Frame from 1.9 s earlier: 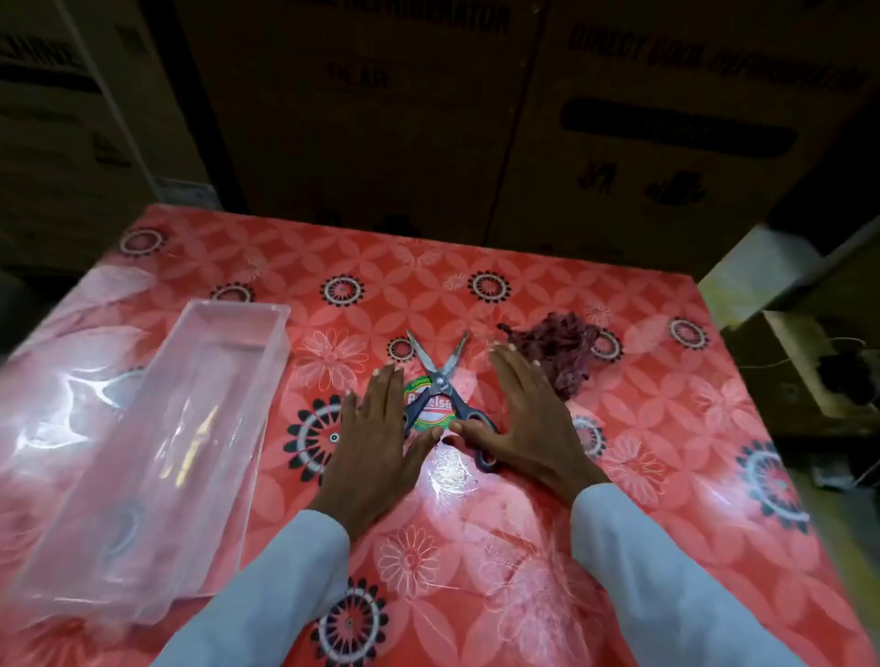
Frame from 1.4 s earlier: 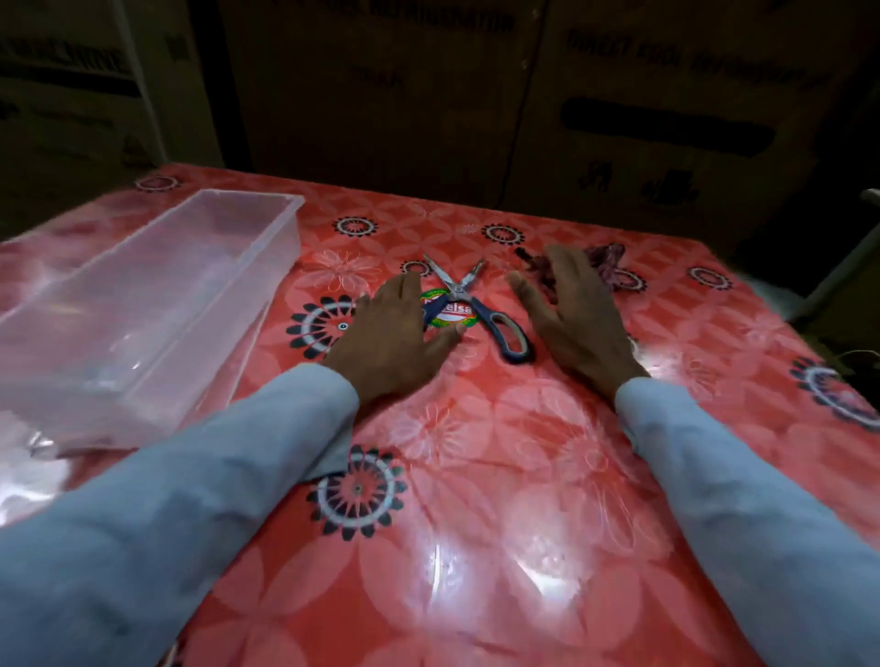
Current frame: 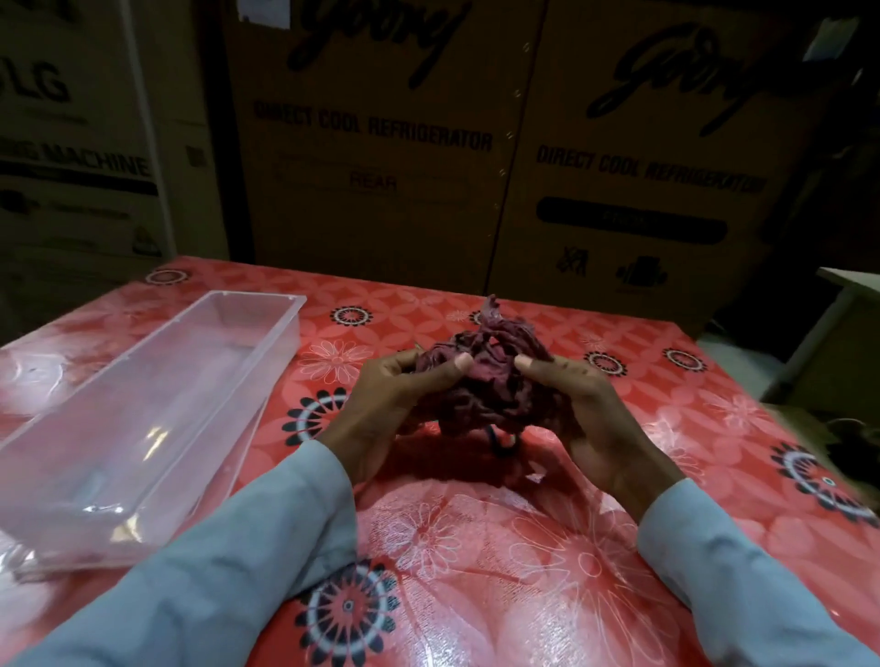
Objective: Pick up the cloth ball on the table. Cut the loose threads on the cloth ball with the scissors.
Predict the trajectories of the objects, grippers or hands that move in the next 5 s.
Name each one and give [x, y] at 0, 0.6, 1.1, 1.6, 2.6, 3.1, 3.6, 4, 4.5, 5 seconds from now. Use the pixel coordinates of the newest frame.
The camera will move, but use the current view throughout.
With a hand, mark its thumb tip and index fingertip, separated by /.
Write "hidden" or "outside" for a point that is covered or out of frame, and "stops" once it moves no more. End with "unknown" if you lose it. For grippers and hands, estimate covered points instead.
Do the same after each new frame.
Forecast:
crumpled maroon cloth: [492, 377] [520, 397] [498, 414] [487, 426] [491, 426] [496, 400] [615, 355] [555, 385] [568, 367] [490, 347]
blue-handled scissors: [500, 437] [500, 437] [500, 437] [500, 437] [500, 437] [471, 408] [450, 386] [452, 387] [436, 373] [448, 408]
left hand: [468, 366]/[468, 373] [501, 399]/[518, 404] [488, 415]/[493, 406] [490, 401]/[496, 388] [500, 396]/[503, 401] [486, 358]/[488, 374] [432, 398]/[408, 387] [430, 379]/[410, 373] [383, 314]/[403, 331] [406, 353]/[422, 367]
right hand: [521, 360]/[500, 364] [542, 335]/[515, 344] [528, 359]/[510, 368] [496, 382]/[502, 383] [512, 384]/[512, 390] [517, 365]/[503, 378] [601, 344]/[633, 333] [548, 372]/[562, 372] [579, 332]/[597, 332] [479, 389]/[481, 352]

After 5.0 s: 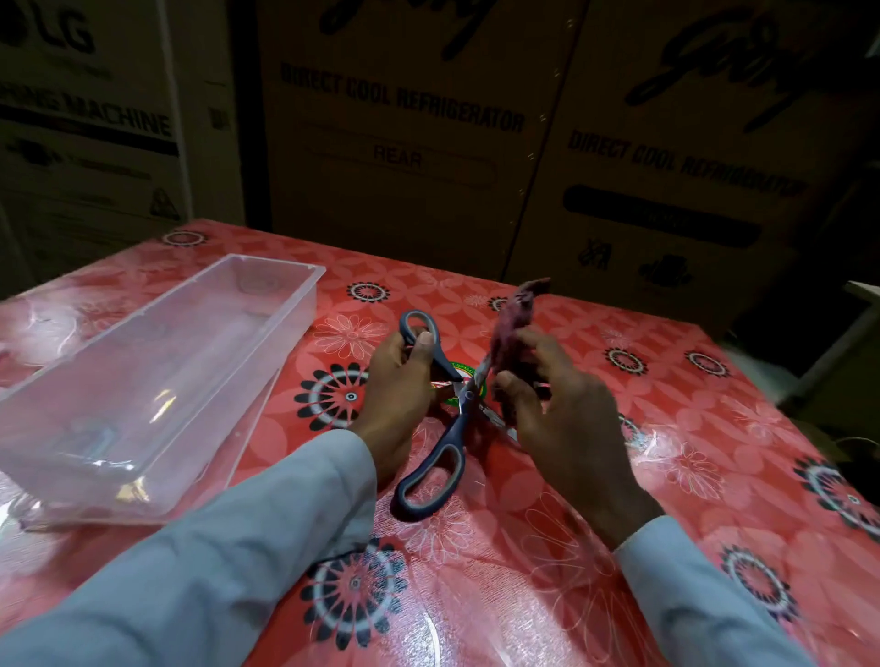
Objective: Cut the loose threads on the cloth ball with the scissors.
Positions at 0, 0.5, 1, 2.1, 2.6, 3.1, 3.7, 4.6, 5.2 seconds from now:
crumpled maroon cloth: [514, 333] [473, 357] [472, 354] [532, 351] [463, 356] [461, 335] [530, 339] [464, 356] [470, 323]
blue-handled scissors: [465, 392] [457, 415] [462, 407] [464, 407] [469, 407] [469, 404] [471, 406] [466, 413] [472, 403]
left hand: [426, 332]/[441, 348] [440, 380]/[450, 372] [442, 369]/[441, 371] [445, 371]/[433, 372] [426, 366]/[431, 375] [428, 362]/[432, 373] stops
right hand: [501, 375]/[506, 337] [468, 391]/[469, 386] [479, 377]/[480, 373] [518, 346]/[518, 338] [471, 391]/[469, 384] [470, 364]/[465, 359] [525, 349]/[527, 326] [465, 392]/[462, 387] [462, 352]/[464, 350]

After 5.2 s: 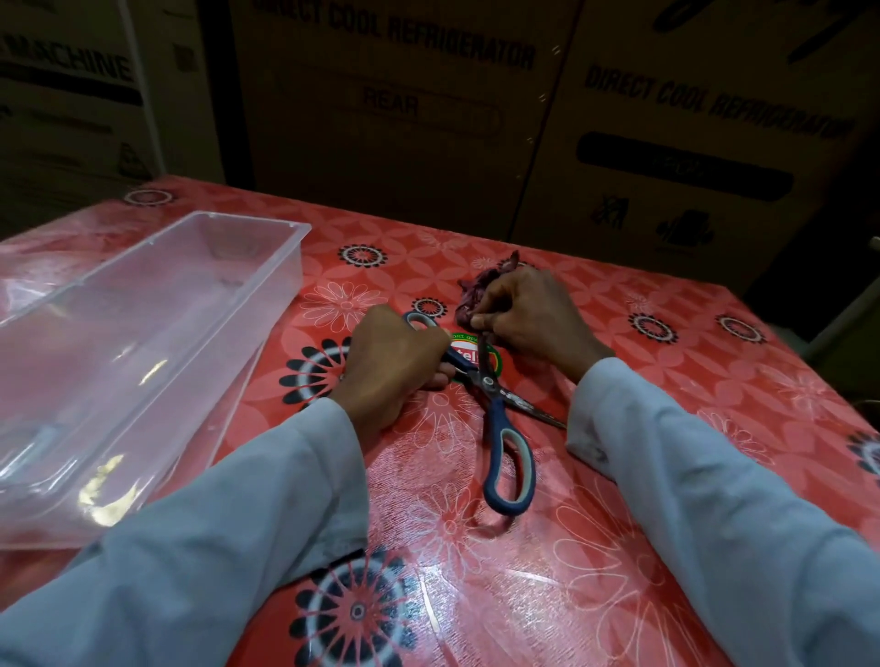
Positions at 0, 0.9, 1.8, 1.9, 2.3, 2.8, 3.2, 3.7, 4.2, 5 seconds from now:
crumpled maroon cloth: [481, 289] [476, 314] [516, 314] [522, 307] [564, 321] [482, 320] [517, 307] [477, 311] [582, 321] [595, 357]
blue-handled scissors: [490, 384] [489, 385] [501, 373] [497, 374] [493, 390] [496, 391] [496, 392] [496, 391] [486, 385] [497, 407]
left hand: [439, 333]/[446, 351] [439, 335]/[446, 351] [435, 314]/[440, 343] [435, 320]/[438, 348] [440, 326]/[436, 349] [439, 331]/[437, 354] [441, 330]/[436, 352] [437, 331]/[435, 352] [417, 323]/[424, 334] [467, 399]/[452, 405]
right hand: [472, 323]/[474, 320] [476, 335]/[474, 330] [517, 298]/[521, 300] [519, 338]/[526, 329] [538, 314]/[546, 289] [475, 329]/[465, 321] [500, 300]/[497, 282] [461, 318]/[461, 307] [573, 302]/[568, 281] [577, 365]/[586, 354]

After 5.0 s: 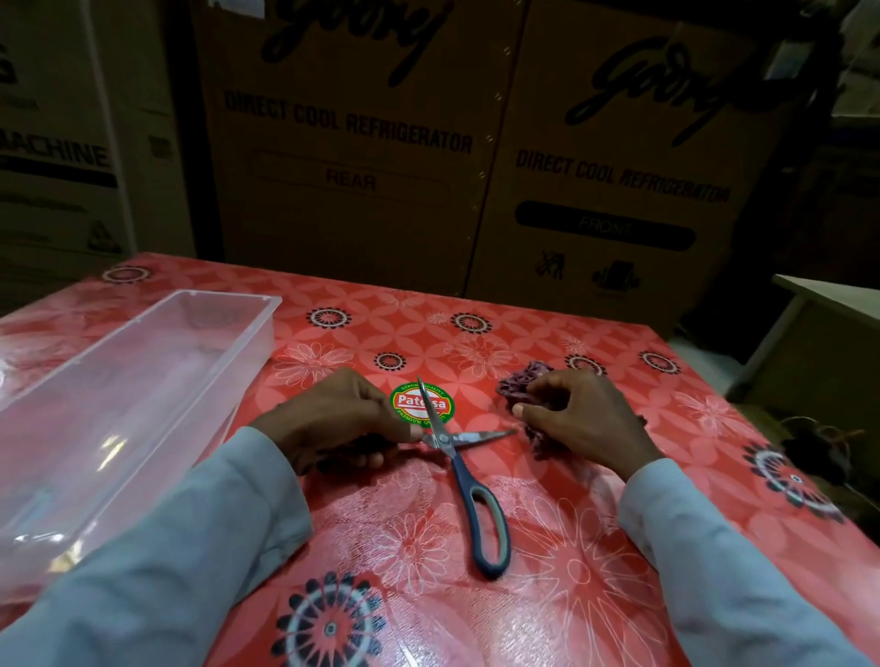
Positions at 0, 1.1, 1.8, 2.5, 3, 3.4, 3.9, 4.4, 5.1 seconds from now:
crumpled maroon cloth: [529, 395] [461, 391] [473, 365] [515, 360] [456, 377] [474, 361] [452, 377] [476, 356] [469, 369]
blue-handled scissors: [445, 443] [451, 429] stops
left hand: [420, 438]/[408, 445] [447, 428]/[424, 465] stops
right hand: [514, 403]/[523, 393] [461, 413]/[453, 413] [480, 377]/[471, 375] [525, 362]/[524, 355] [455, 401]/[452, 397] [478, 371]/[479, 369] [459, 402]/[452, 399] [484, 365]/[477, 358] [477, 382]/[474, 381]

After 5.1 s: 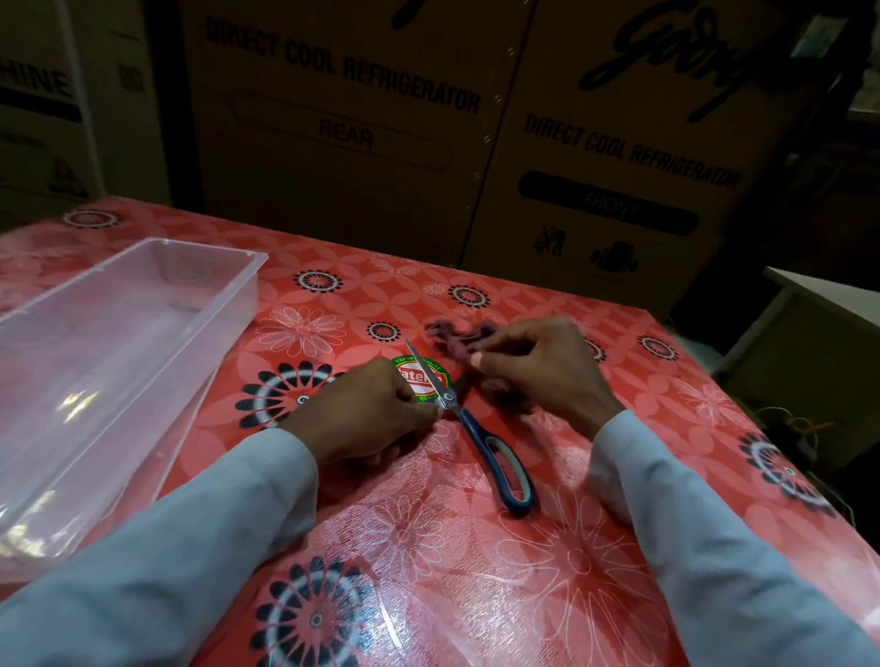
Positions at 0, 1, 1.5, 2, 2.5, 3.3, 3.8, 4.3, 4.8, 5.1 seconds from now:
crumpled maroon cloth: [472, 344] [470, 343] [463, 340] [454, 349] [476, 327] [454, 343] [459, 352] [461, 354] [466, 343] [474, 341]
right hand: [479, 359]/[476, 358] [467, 355]/[464, 345] [459, 374]/[451, 364] [454, 387]/[445, 373] [477, 340]/[473, 335] [443, 378]/[445, 376] [443, 379]/[445, 376] [443, 376]/[446, 371] [448, 368]/[452, 363] [464, 349]/[462, 343]

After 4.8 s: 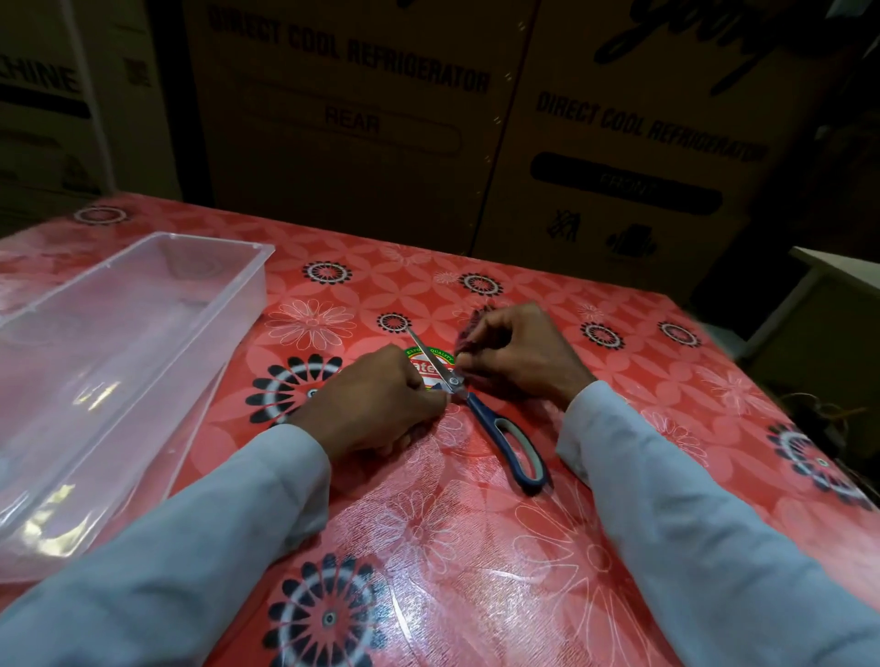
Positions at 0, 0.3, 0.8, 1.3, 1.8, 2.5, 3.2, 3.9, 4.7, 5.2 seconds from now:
crumpled maroon cloth: [478, 333] [486, 330] [481, 336] [474, 338] [478, 332] [525, 335] [502, 332] [485, 329] [465, 334] [468, 331]
right hand: [460, 359]/[464, 353] [476, 339]/[474, 333] [465, 350]/[472, 344] [451, 350]/[455, 345] [456, 342]/[466, 339] [521, 372]/[520, 342] [513, 338]/[511, 336] [480, 353]/[469, 357] [462, 363]/[457, 371] [466, 358]/[460, 365]

